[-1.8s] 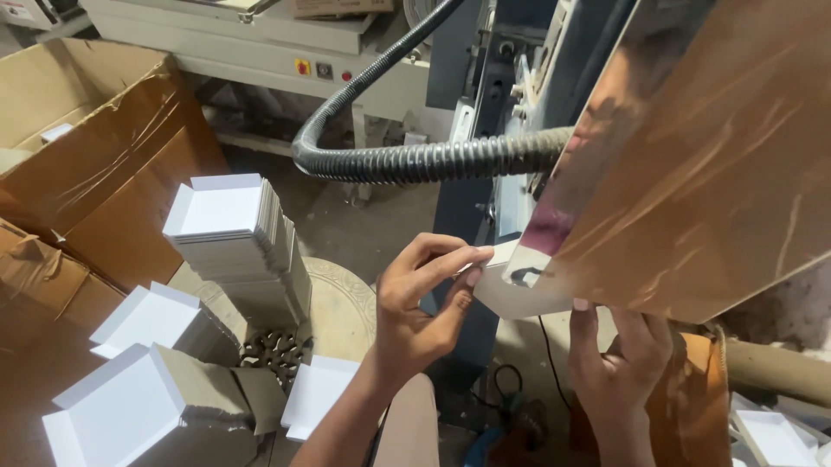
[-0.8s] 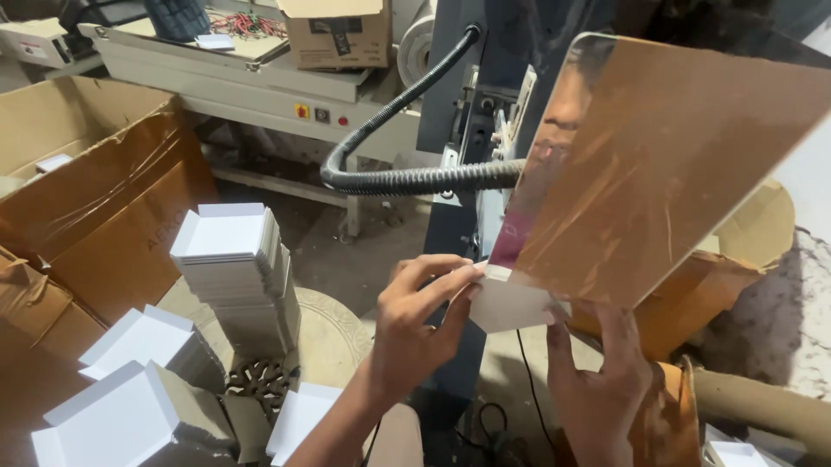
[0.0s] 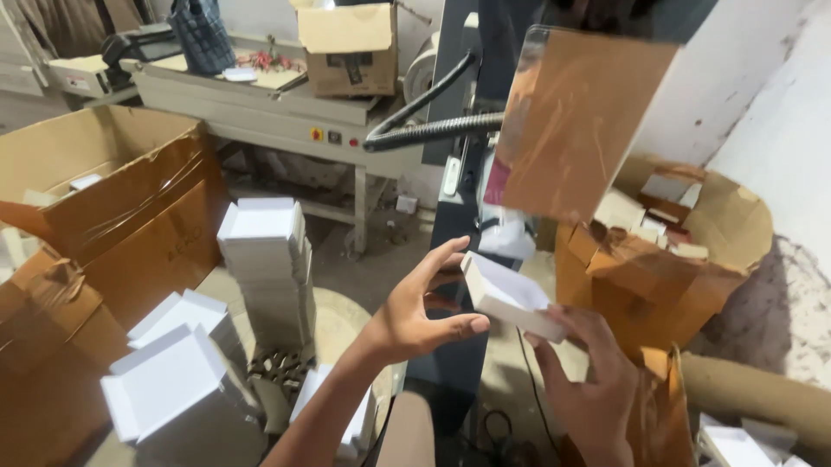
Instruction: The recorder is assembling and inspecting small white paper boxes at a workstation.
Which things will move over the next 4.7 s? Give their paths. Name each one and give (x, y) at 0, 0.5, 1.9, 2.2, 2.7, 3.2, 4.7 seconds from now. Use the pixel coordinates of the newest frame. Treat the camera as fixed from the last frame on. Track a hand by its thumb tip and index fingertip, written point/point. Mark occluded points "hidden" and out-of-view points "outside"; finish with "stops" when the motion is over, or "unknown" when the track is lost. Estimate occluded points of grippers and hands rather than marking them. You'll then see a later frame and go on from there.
small white paper box: (512, 297) (544, 449) hidden hidden hidden hidden hidden
small white paper box: (330, 407) (330, 407) (511, 342) (509, 281) (532, 299) (513, 279) (529, 291)
left hand: (482, 320)/(459, 241) outside/(462, 339) (468, 303)/(467, 284) (475, 237)/(484, 215) (495, 256)/(508, 241) (482, 253)/(490, 228) (470, 271)/(482, 247)
right hand: (536, 335)/(559, 305) outside/(630, 399) (513, 342)/(541, 300) (528, 260)/(545, 242) (541, 287)/(558, 259) (536, 270)/(544, 252) (555, 299)/(563, 267)

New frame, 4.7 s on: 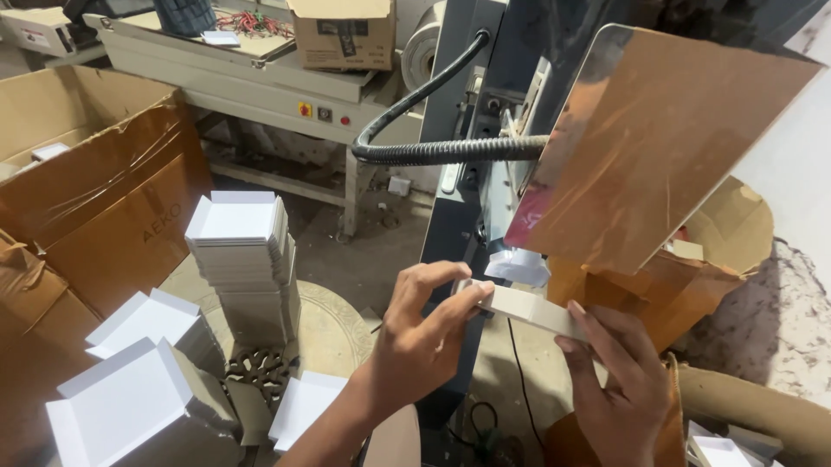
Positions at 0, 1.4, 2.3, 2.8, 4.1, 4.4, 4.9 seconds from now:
small white paper box: (526, 309) (503, 388) (528, 400) (504, 423) (501, 275) (500, 287) (522, 288)
left hand: (469, 310)/(486, 287) (462, 358)/(470, 353) (490, 394)/(494, 384) (466, 375)/(470, 370) (464, 269)/(473, 244) (457, 280)/(471, 256) (476, 289)/(474, 269)
right hand: (565, 341)/(577, 306) (532, 405)/(530, 372) (550, 433)/(553, 403) (536, 446)/(545, 411) (549, 295)/(554, 287) (547, 299)/(556, 288) (556, 312)/(561, 286)

